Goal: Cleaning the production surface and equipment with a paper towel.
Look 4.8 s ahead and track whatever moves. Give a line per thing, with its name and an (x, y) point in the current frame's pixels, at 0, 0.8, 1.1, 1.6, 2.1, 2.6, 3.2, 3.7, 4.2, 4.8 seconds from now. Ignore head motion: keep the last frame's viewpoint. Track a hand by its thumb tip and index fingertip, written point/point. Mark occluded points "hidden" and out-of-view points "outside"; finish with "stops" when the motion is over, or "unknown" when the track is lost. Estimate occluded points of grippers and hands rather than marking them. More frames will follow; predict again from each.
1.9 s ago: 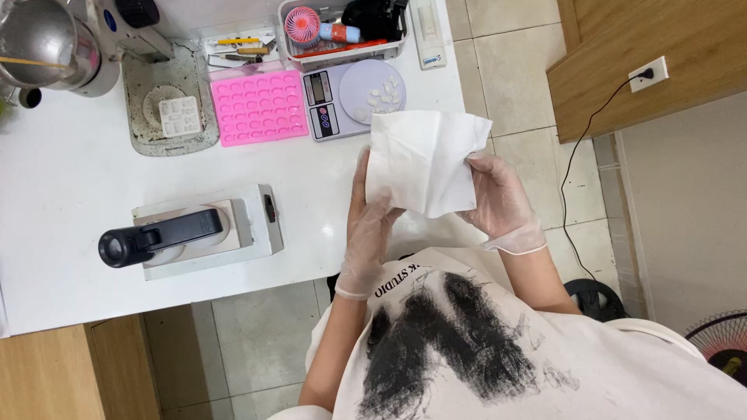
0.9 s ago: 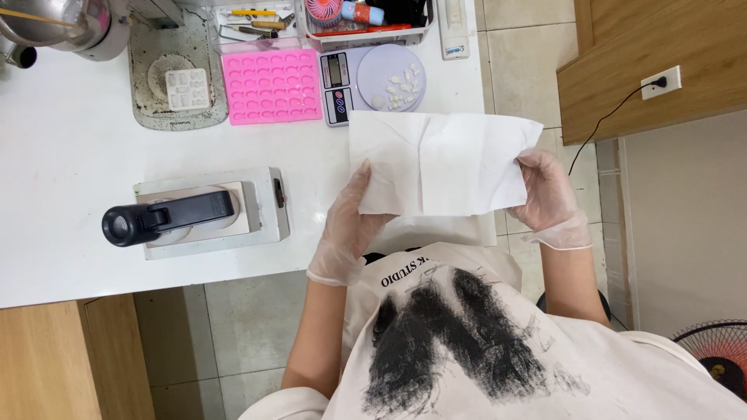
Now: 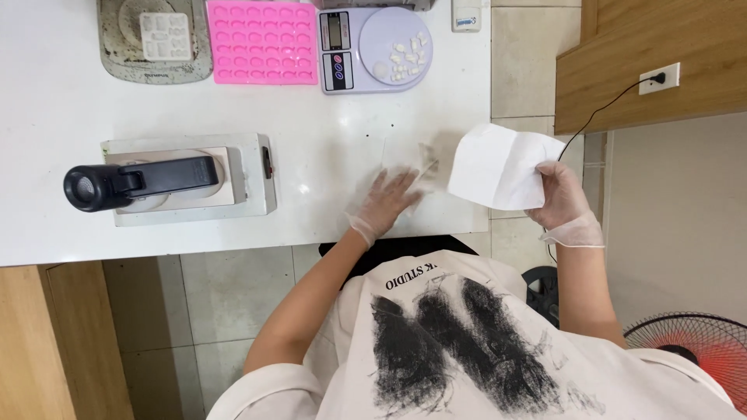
white paper towel: (504, 168) (406, 201) (372, 196) (353, 198) (344, 160) (345, 158) (342, 155) stops
thin stained white wipe: (409, 163) (363, 160) (350, 148) hidden hidden hidden hidden hidden (378, 142) (378, 142)
left hand: (389, 198)/(421, 187) (360, 186)/(366, 181) (335, 156)/(351, 152) (368, 187)/(360, 168) (385, 200)/(379, 176) stops
right hand: (543, 165)/(527, 156) (417, 176)/(413, 185) (367, 169)/(371, 177) (370, 161)/(365, 166) (368, 141)/(351, 144) (372, 143)/(354, 143) (342, 162)/(356, 149) (338, 162)/(348, 149) (341, 163)/(348, 143) (341, 163)/(354, 145)

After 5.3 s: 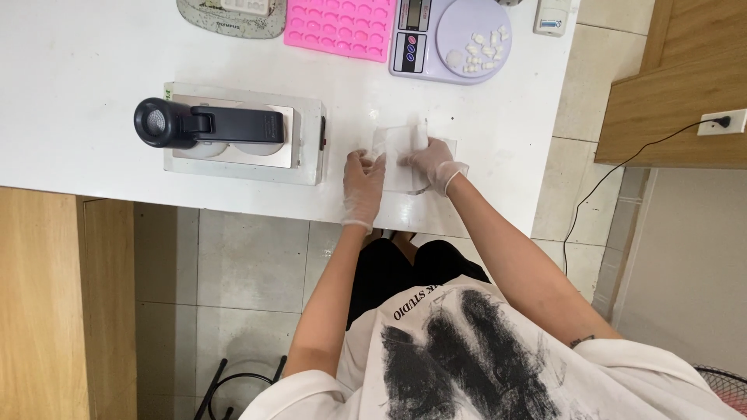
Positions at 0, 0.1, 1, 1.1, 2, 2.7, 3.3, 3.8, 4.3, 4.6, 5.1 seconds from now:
white paper towel: (399, 156) (400, 156) (416, 161) (418, 163) (414, 161) (443, 147) (487, 107) (524, 125) (514, 164) (496, 192) (508, 226)
left hand: (384, 156)/(368, 153) (379, 156)/(366, 150) (402, 158)/(397, 154) (404, 156)/(397, 153) (411, 172)/(378, 137) (425, 102)/(413, 90) (477, 139)/(480, 69) (490, 136)/(506, 48) (471, 145)/(544, 108) (503, 141)/(500, 98) (500, 232)/(505, 184)
right hand: (399, 159)/(411, 148) (399, 156)/(411, 147) (408, 158)/(417, 159) (418, 159)/(431, 166) (430, 162)/(434, 125) (477, 134)/(469, 125) (509, 138)/(531, 93) (554, 134)/(569, 104) (535, 163)/(526, 123) (533, 181)/(522, 173) (507, 245)/(517, 194)

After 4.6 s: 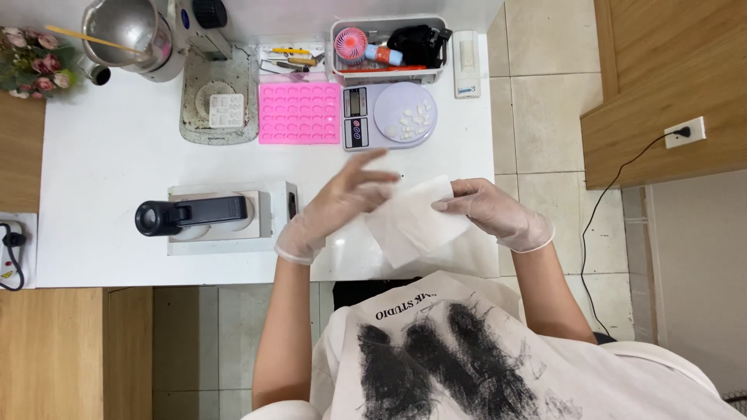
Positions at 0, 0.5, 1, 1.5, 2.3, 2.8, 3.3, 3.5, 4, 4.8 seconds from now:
white paper towel: (418, 220) (434, 248) (481, 145) (439, 152) (469, 111) (461, 173) (449, 184) (426, 244) (392, 195) (364, 240)
left hand: (378, 179)/(382, 148) (428, 254)/(427, 213) (410, 258)/(393, 224) (418, 276)/(400, 246) (382, 267)/(365, 241) (388, 274)/(372, 249) (392, 277)/(377, 251) (395, 281)/(378, 255) (382, 310)/(362, 287) (369, 351)/(350, 333)
right hand: (442, 206)/(438, 201) (433, 264)/(435, 220) (493, 159)/(480, 145) (453, 172)/(433, 151) (469, 128)/(461, 109) (463, 194)/(452, 176) (461, 201)/(442, 186) (445, 263)/(420, 245) (407, 209)/(386, 194) (380, 252)/(357, 242)

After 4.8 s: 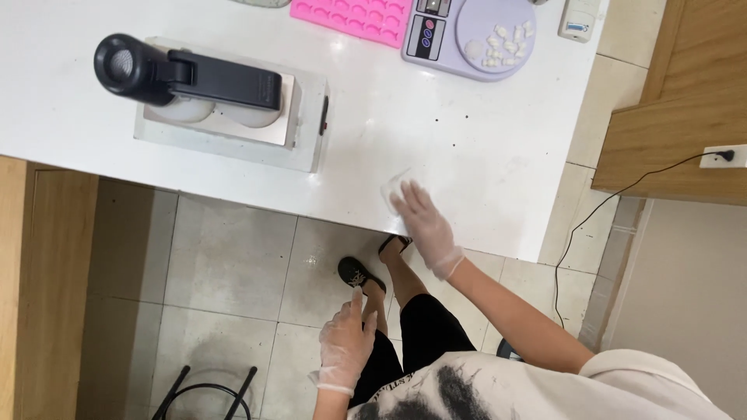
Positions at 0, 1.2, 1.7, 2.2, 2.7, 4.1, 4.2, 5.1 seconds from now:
white paper towel: (399, 192) (393, 82) (314, 217) (117, 189) (187, 225) outside outside outside
left hand: (373, 314)/(354, 290) (351, 332)/(329, 308) (336, 316)/(314, 299) (202, 325)/(184, 302) (93, 278)/(92, 258) (70, 202)/(66, 186) (62, 197)/(54, 177) (25, 167)/(29, 147)
right hand: (413, 211)/(393, 193) (400, 109)/(385, 87) (339, 227)/(304, 222) (150, 200)/(109, 193) (190, 225)/(201, 221) outside outside outside

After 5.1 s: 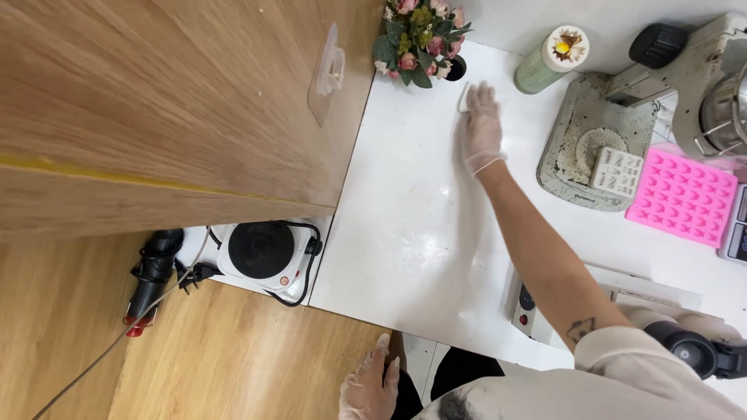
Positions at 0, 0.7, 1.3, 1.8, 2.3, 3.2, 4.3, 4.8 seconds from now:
white paper towel: (473, 98) (439, 186) (403, 219) (480, 93) (417, 253) (454, 218) (406, 139) (413, 117)
left hand: (395, 362)/(383, 334) (394, 361)/(387, 336) (387, 370)/(378, 345) (380, 362)/(369, 337) (386, 356)/(379, 330) (374, 356)/(366, 332) unknown
right hand: (473, 111)/(469, 83) (447, 202)/(435, 176) (410, 235)/(396, 207) (480, 107)/(471, 84) (426, 268)/(407, 248) (456, 226)/(450, 210) (409, 166)/(392, 153) (416, 135)/(405, 113)

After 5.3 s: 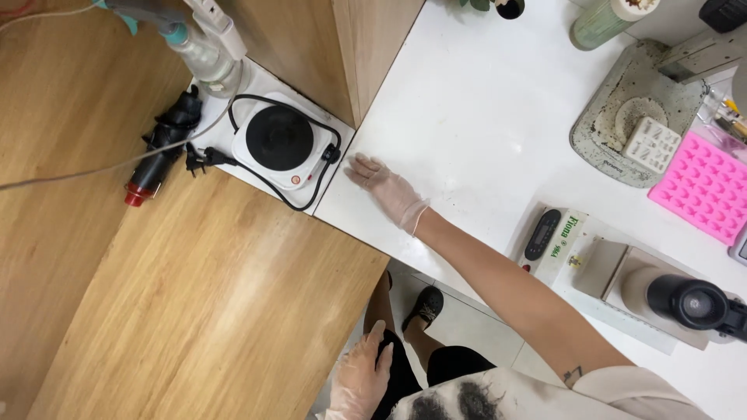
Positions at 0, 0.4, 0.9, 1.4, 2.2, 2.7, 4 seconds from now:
white paper towel: (360, 170) (392, 217) (372, 143) (437, 172) (396, 216) (317, 205) (410, 265)
left hand: (386, 345)/(374, 319) (391, 361)/(381, 335) (384, 370)/(373, 348) (384, 323)/(412, 324) (356, 246)/(410, 274) (352, 249)/(415, 277) (370, 227)/(414, 254)
right hand: (375, 181)/(349, 163) (405, 226)/(376, 219) (387, 154)/(361, 152) (447, 191)/(423, 179) (403, 226)/(386, 221) (333, 215)/(311, 218) (415, 277)/(400, 260)

